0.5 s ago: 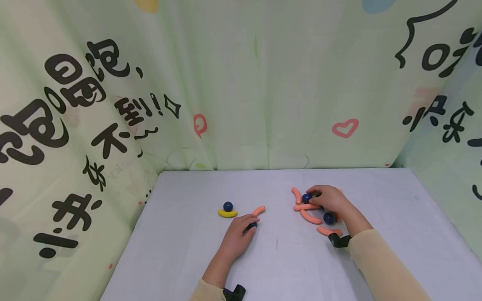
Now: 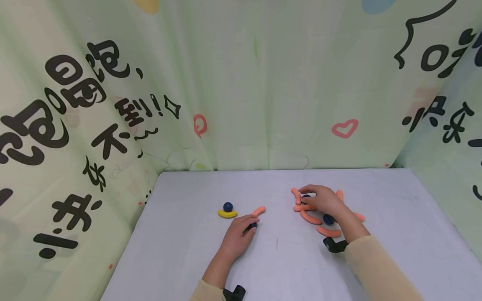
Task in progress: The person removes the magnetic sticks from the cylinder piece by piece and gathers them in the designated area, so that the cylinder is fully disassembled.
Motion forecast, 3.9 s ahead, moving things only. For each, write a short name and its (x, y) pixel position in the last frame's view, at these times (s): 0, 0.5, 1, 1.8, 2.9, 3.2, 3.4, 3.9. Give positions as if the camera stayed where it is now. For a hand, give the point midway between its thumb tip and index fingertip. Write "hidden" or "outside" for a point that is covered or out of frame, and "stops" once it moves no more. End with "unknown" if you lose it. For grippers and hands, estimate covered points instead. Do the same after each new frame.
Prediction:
curved pink magnetic stick: (259, 211) (261, 213) (261, 213) (261, 215) (270, 202) stops
right hand: (305, 194) (279, 208) (267, 209) (265, 212) (277, 199) stops

